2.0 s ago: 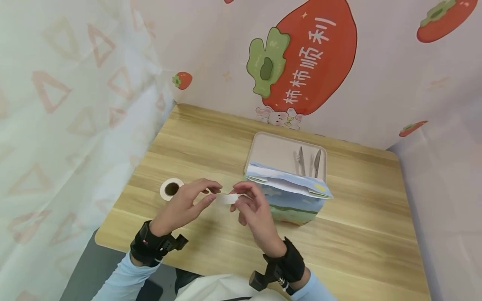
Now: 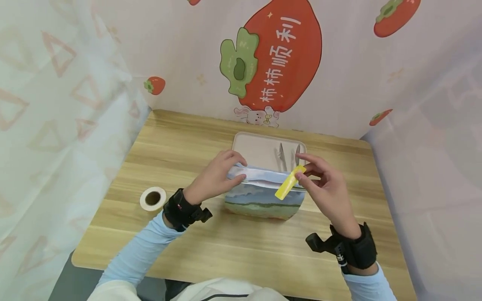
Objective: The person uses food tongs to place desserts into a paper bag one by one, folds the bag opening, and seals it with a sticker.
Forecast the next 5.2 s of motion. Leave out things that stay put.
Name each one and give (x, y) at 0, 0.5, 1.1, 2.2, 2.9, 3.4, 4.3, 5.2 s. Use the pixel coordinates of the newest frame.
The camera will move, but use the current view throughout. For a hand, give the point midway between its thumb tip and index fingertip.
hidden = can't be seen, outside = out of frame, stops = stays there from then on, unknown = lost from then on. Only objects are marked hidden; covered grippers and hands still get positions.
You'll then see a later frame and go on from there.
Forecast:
yellow sticker strip: (288, 184) (283, 192) (271, 200) (272, 199) (276, 186) (271, 194) (274, 202) (271, 202)
left hand: (241, 172) (241, 180) (255, 183) stops
right hand: (294, 168) (281, 181) (269, 194) (278, 193) (281, 193) (276, 194) (271, 199) (269, 197)

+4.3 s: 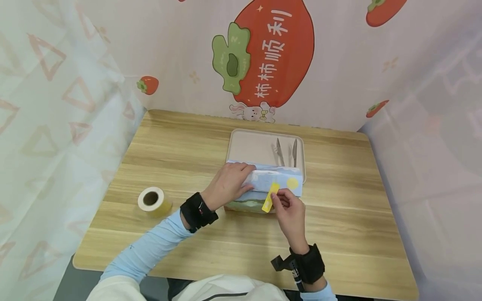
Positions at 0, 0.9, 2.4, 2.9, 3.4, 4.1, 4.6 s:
left hand: (251, 179) (251, 179) (263, 180) stops
right hand: (267, 195) (265, 193) (269, 198) (269, 209) stops

